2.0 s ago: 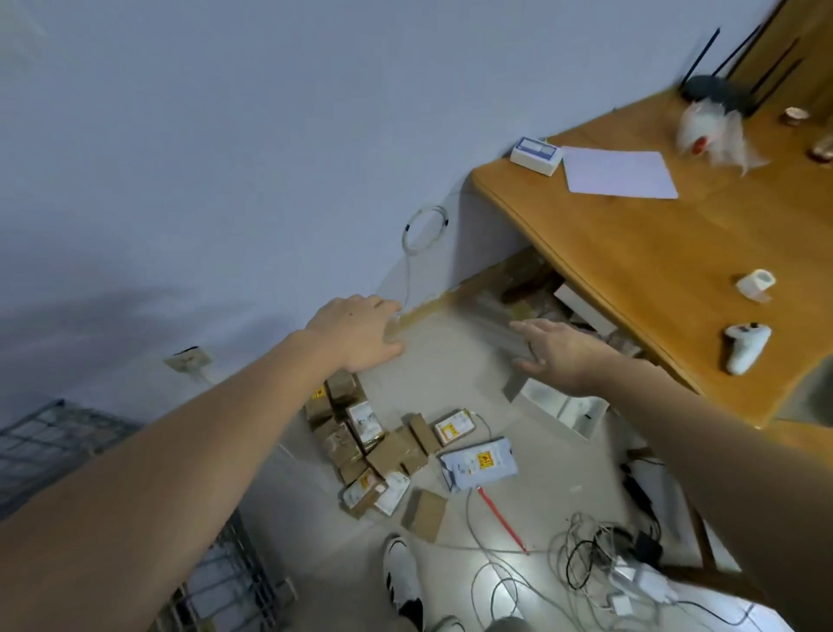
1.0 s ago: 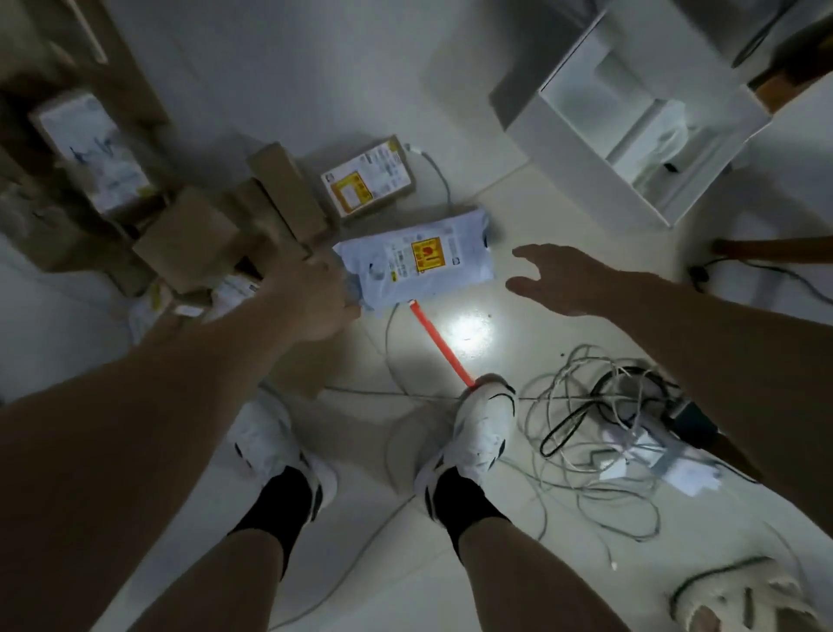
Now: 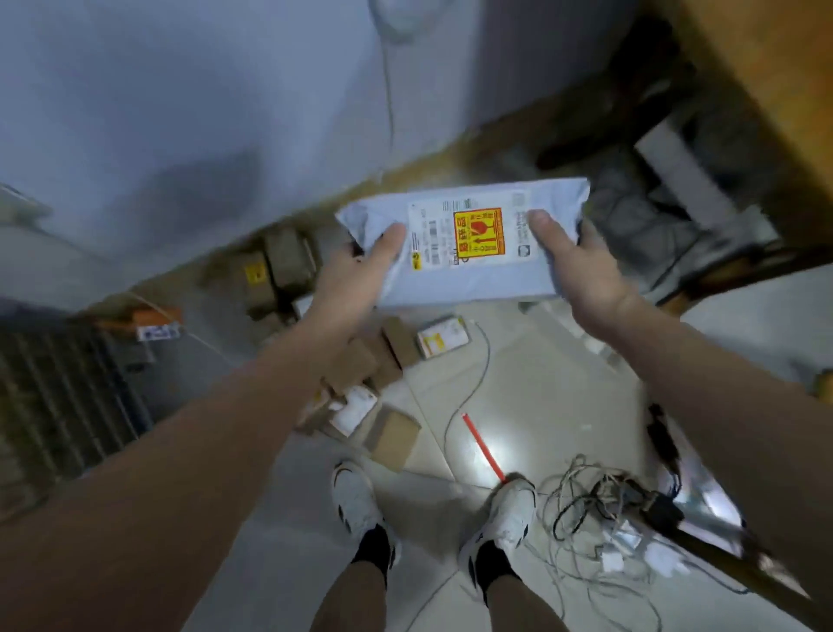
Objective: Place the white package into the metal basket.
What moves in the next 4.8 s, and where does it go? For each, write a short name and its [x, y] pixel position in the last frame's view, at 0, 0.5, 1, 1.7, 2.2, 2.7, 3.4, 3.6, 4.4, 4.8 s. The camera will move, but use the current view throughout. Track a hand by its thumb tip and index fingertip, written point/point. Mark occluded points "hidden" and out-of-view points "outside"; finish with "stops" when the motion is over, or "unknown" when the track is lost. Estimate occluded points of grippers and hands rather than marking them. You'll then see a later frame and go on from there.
white plastic mailer package with fragile sticker: [466, 242] hidden hidden hidden hidden outside [10, 601] [26, 587] outside outside

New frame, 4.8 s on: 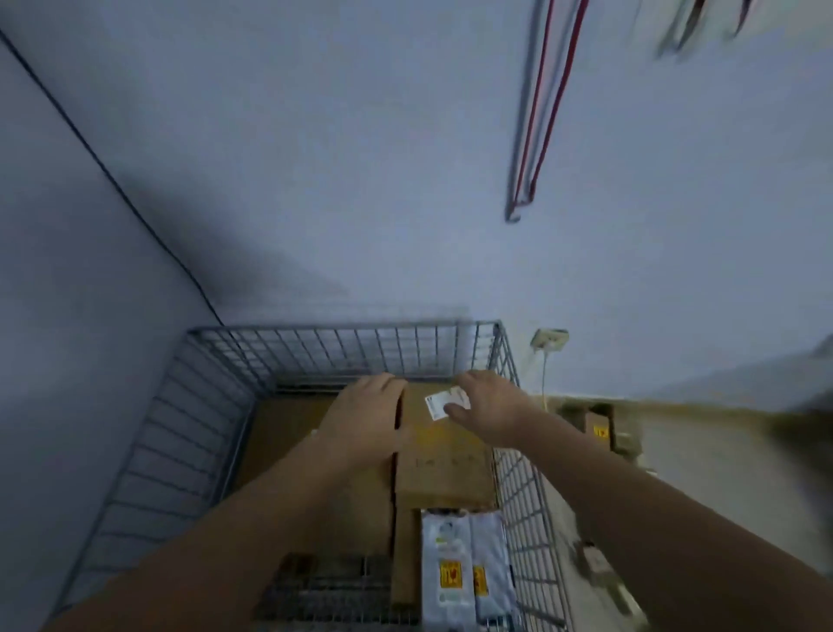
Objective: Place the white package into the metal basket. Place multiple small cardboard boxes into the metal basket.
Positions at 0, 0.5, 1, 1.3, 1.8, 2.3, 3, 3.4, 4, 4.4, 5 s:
small cardboard box with white label marked 4-4: [646, 492] [646, 492] [646, 492] [646, 492] [646, 492] [646, 492] [646, 492] [646, 492] [646, 492] [653, 491] [751, 345]
left hand: [412, 417]/[406, 376] [565, 301]/[567, 178] unknown
right hand: [447, 400]/[455, 374] [701, 379]/[718, 257] unknown

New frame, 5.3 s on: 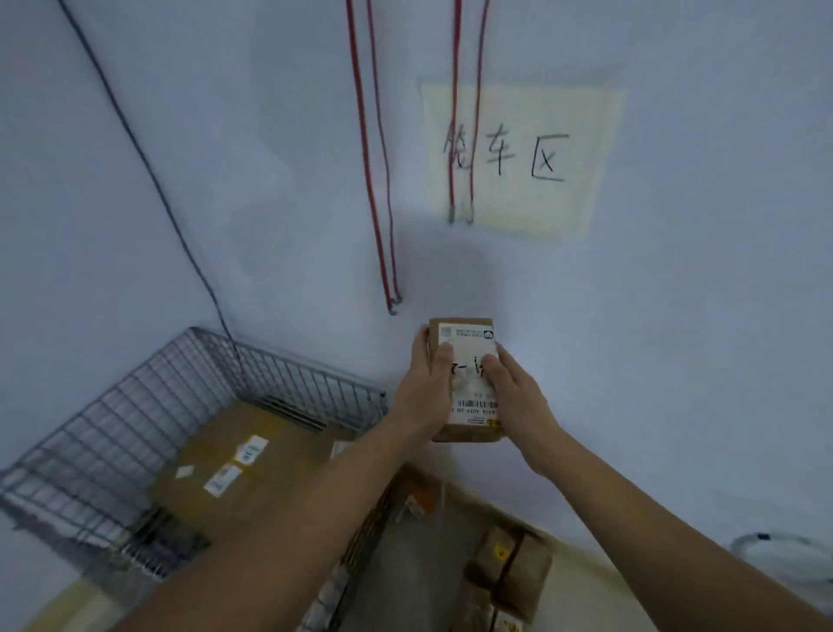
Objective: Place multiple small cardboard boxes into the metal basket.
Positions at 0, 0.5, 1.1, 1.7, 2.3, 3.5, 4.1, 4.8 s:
small cardboard box with white label marked 4-4: [465, 378] [161, 432] outside outside outside [157, 376] [233, 403] [233, 399]
left hand: [449, 342]/[441, 331] [88, 376]/[121, 343] outside outside outside [152, 362]/[152, 369] [223, 409]/[225, 402] [210, 393]/[216, 382]
right hand: [489, 358]/[473, 348] [190, 378]/[161, 370] outside outside outside [154, 379]/[180, 371] [227, 417]/[236, 409] [230, 400]/[247, 394]

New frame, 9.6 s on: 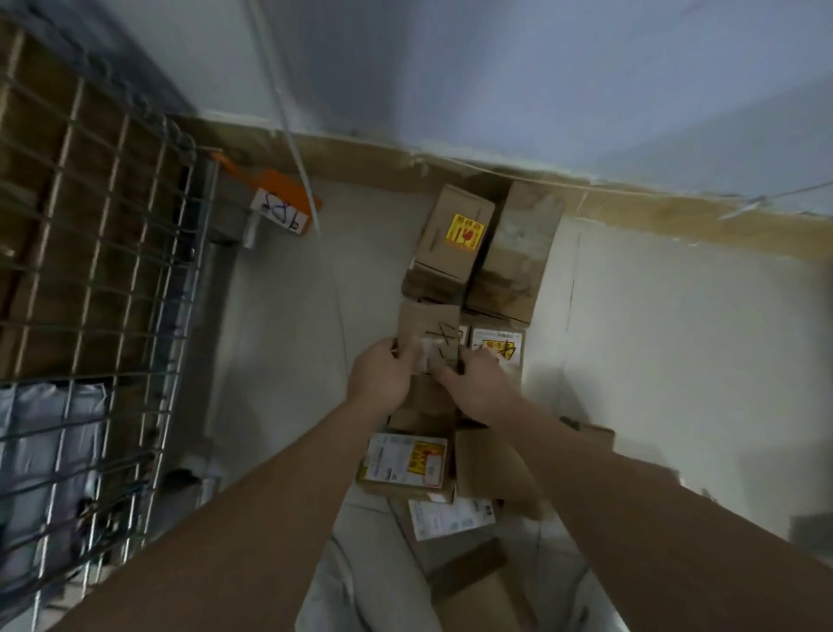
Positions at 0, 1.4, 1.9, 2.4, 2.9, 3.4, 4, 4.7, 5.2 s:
small brown taped cardboard box marked 4-4: [429, 345] hidden hidden hidden hidden hidden outside outside outside

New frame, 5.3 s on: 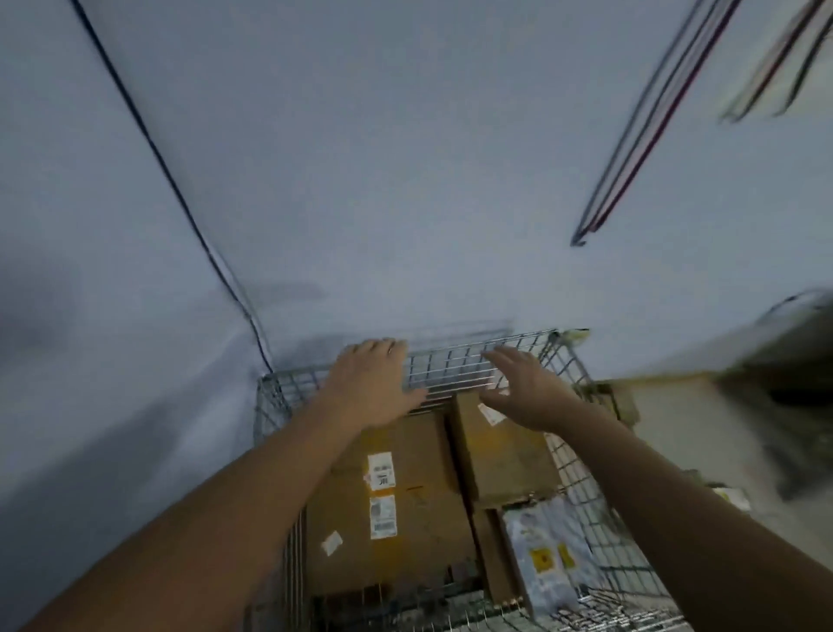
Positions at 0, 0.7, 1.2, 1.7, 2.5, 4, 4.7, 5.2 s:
small cardboard box with white and yellow label: hidden [622, 462] [622, 462] [622, 462] [622, 462] [622, 462] [610, 460] [647, 439]
small taped cardboard box with white and yellow label: hidden [644, 459] [644, 459] [644, 459] [644, 459] [644, 459] [643, 458] [681, 417]
left hand: [436, 381]/[410, 332] outside outside outside outside [638, 456]/[615, 442] [624, 456]/[607, 442] [667, 444]/[648, 425]
right hand: [480, 389]/[486, 346] outside outside outside outside [687, 473]/[674, 459] [635, 456]/[642, 437] [691, 430]/[675, 403]

